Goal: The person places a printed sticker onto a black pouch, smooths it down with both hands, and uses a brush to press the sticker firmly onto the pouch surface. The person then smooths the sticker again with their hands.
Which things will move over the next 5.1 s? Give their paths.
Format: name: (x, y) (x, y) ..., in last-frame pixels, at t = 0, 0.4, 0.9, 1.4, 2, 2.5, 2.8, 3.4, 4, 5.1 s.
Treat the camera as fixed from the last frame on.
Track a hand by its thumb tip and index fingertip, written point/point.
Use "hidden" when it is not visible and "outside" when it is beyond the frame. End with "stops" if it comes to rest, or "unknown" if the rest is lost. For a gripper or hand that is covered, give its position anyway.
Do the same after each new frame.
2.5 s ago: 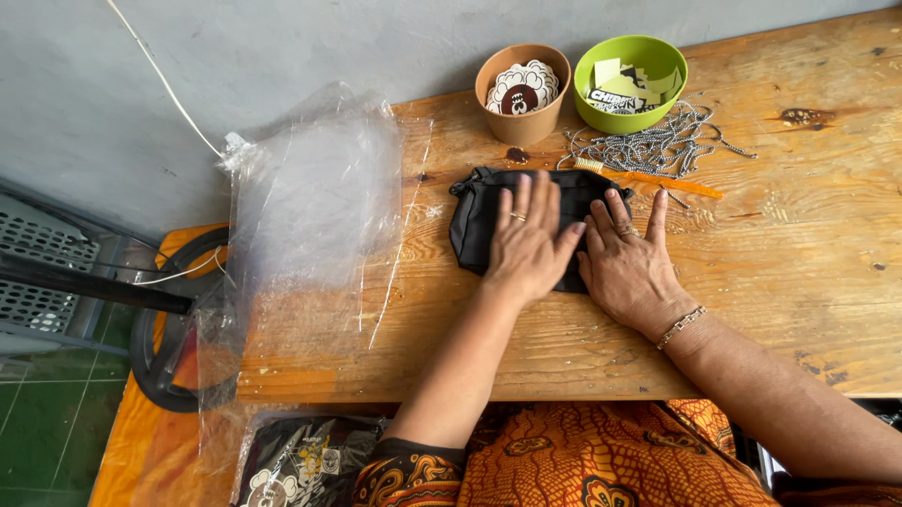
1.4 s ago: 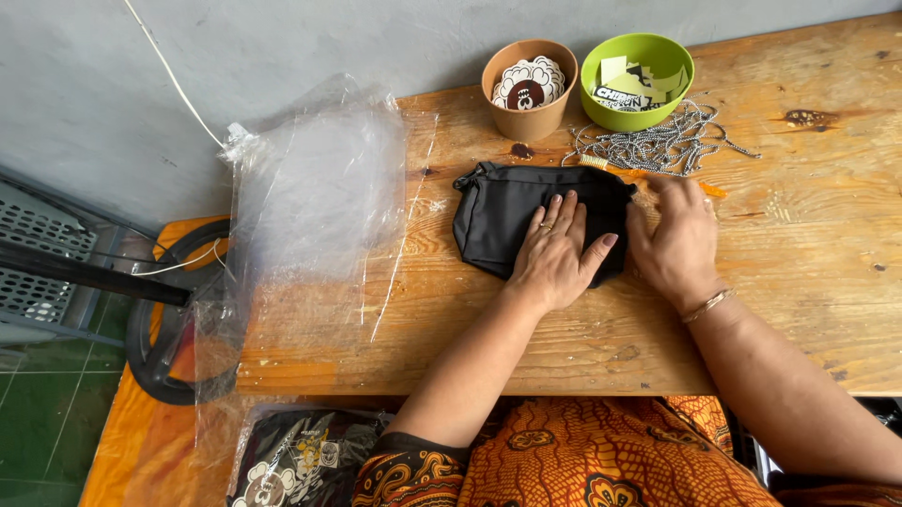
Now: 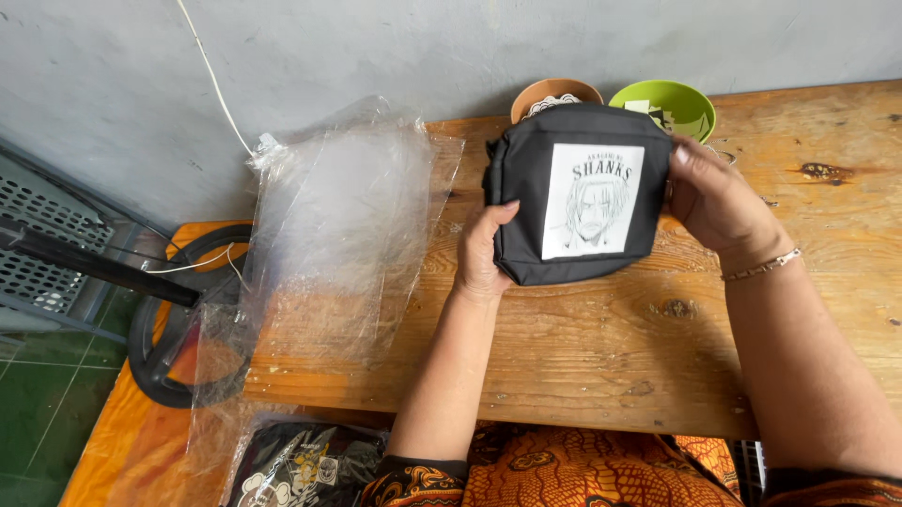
black pouch with white printed patch: (581, 194) (605, 251) (585, 272) (584, 267) (579, 264) (579, 261) stops
left hand: (513, 205)/(519, 177) (544, 231)/(556, 223) (526, 232)/(516, 226) (523, 227)/(517, 209) (531, 222)/(491, 179) (561, 251)/(554, 217) (563, 250)/(556, 216) (563, 249)/(557, 216) (559, 247)/(554, 214) (614, 257)/(574, 211)
right hand: (674, 153)/(645, 145) (657, 225)/(669, 220) (632, 232)/(664, 251) (625, 229)/(663, 235) (626, 223)/(661, 223) (561, 273)/(576, 231) (577, 267)/(612, 223) (560, 289)/(585, 246) (597, 267)/(617, 226) (597, 284)/(614, 235)

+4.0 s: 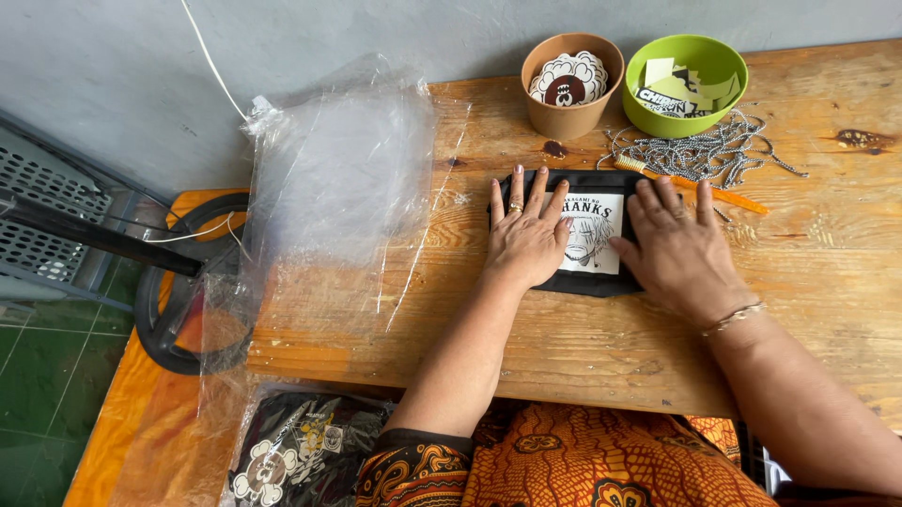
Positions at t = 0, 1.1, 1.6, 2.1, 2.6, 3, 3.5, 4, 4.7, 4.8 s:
left hand: (568, 220)/(565, 184) (628, 231)/(586, 182) (599, 214)/(576, 175) (565, 219)/(556, 179) (569, 219)/(553, 180) (569, 219)/(549, 181) (568, 219)/(549, 181) (576, 212)/(545, 185) (570, 207)/(526, 172) (592, 209)/(552, 167)
right hand: (608, 242)/(631, 198) (607, 259)/(627, 208) (597, 259)/(625, 208) (537, 273)/(561, 219) (581, 231)/(606, 181) (631, 213)/(680, 173) (607, 226)/(652, 177) (600, 240)/(622, 190) stops

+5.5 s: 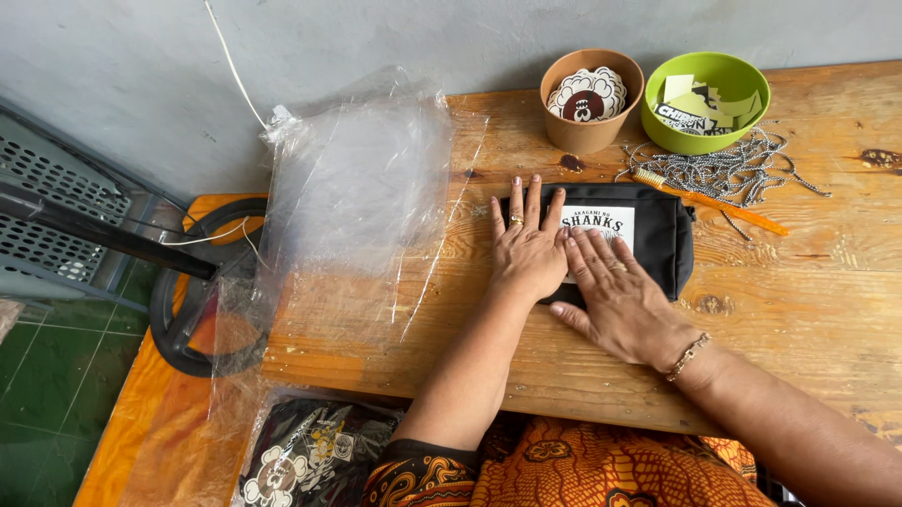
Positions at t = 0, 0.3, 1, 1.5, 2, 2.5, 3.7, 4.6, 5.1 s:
left hand: (566, 231)/(559, 191) (567, 231)/(565, 195) (568, 232)/(561, 195) (568, 231)/(559, 195) (568, 230)/(558, 193) (573, 232)/(537, 193) (653, 276)/(622, 202) (622, 274)/(596, 209) (516, 191)/(494, 188)
right hand: (544, 309)/(567, 246) (626, 253)/(664, 201) (605, 236)/(633, 195) (619, 236)/(651, 197) (615, 253)/(642, 206) (616, 258)/(642, 208) (646, 219)/(649, 199) (602, 256)/(619, 208) (595, 262)/(619, 209)

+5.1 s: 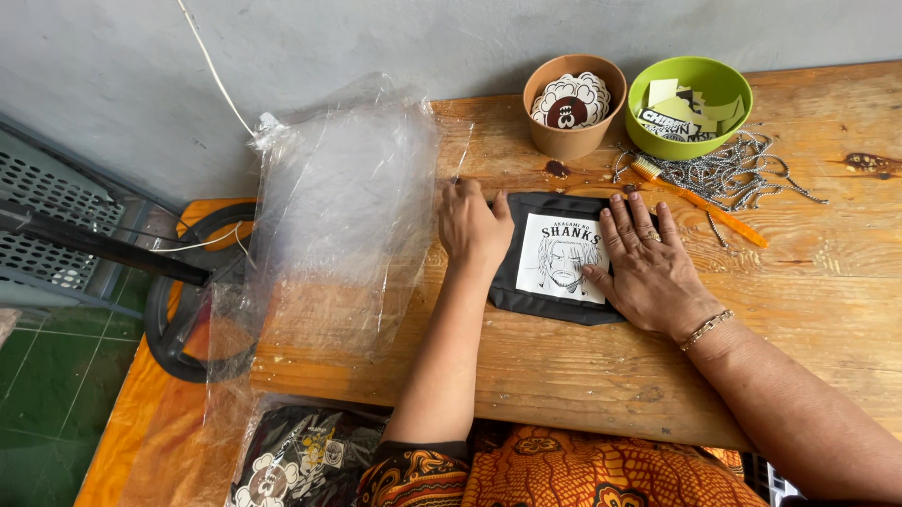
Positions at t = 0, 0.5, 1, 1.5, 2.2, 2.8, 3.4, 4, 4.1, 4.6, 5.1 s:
orange toothbrush: (700, 203) (700, 203) (700, 203) (700, 203) (700, 203) (700, 203) (700, 203) (692, 191) (697, 180) (583, 213) (704, 213)
left hand: (501, 198)/(480, 194) (527, 209)/(503, 200) (531, 216)/(514, 200) (522, 219)/(498, 166) (571, 242)/(561, 199) (572, 243)/(560, 205) (574, 242)/(562, 203) (603, 257)/(577, 209) (600, 256)/(559, 201) (586, 272)/(495, 179) (587, 271)/(513, 181)
right hand: (580, 268)/(604, 215) (580, 270)/(604, 215) (578, 275)/(603, 222) (575, 276)/(604, 223) (529, 291)/(552, 231) (577, 266)/(610, 211) (593, 257)/(607, 209) (698, 200)/(709, 195) (707, 188)/(706, 179) (589, 213)/(591, 210) (730, 222)/(746, 223)

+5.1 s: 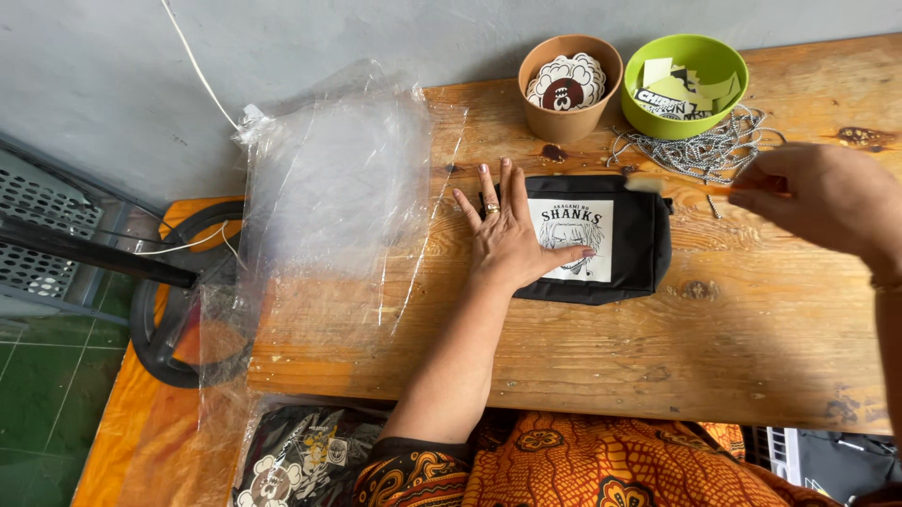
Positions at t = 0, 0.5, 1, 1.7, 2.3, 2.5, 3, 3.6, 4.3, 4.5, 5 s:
orange toothbrush: (708, 189) (602, 197) (609, 206) (670, 194) (674, 282) (692, 218) (648, 255) (662, 257) (698, 215) (673, 244) (700, 217)
left hand: (590, 253)/(512, 165) (591, 253)/(524, 165) (593, 255)/(511, 163) (591, 255)/(537, 174) (582, 229)/(540, 173) (581, 233)/(540, 173) (561, 209)/(538, 175) (554, 200)/(539, 174) (558, 213)/(545, 177) (558, 218)/(545, 178) (560, 220)/(548, 179)
right hand: (732, 197)/(746, 198) (599, 200)/(606, 200) (611, 207)/(630, 210) (691, 196)/(711, 197) (689, 272)/(714, 275) (692, 220)/(716, 221) (646, 252)/(660, 247) (662, 259)/(673, 255) (701, 219)/(722, 219) (682, 244)/(688, 243) (716, 219)/(718, 221)

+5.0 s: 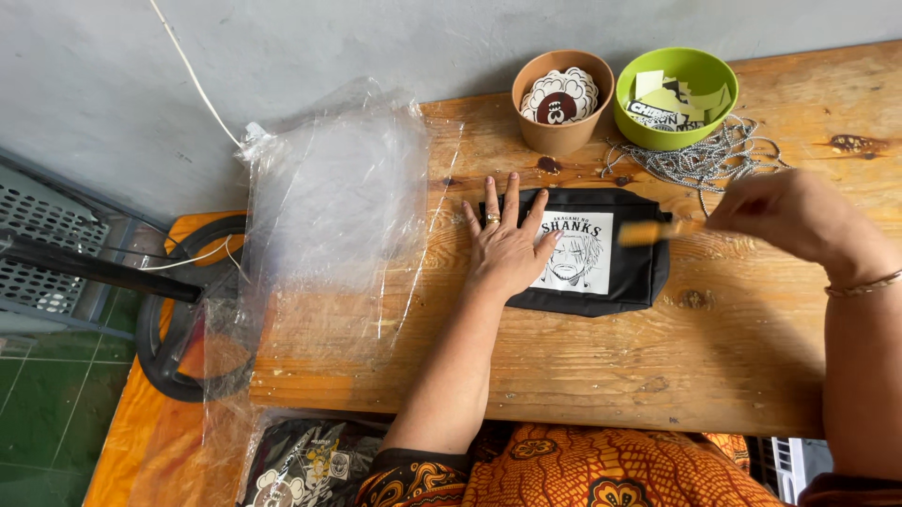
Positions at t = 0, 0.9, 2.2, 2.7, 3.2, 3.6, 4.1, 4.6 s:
orange toothbrush: (698, 225) (700, 205) (699, 178) (567, 216) (717, 186) (619, 208) (608, 201) (709, 204)
left hand: (558, 231)/(545, 190) (554, 226)/(542, 188) (565, 227)/(519, 173) (583, 244)/(507, 191) (589, 245)/(510, 193) (586, 243)/(521, 191) (589, 244)/(505, 191) (584, 242)/(514, 192)
right hand: (714, 227)/(716, 229) (711, 209)/(715, 205) (735, 188)/(718, 164) (578, 220)/(556, 211) (736, 186)/(708, 168) (658, 223)/(617, 206) (630, 209)/(604, 196) (750, 204)/(720, 194)

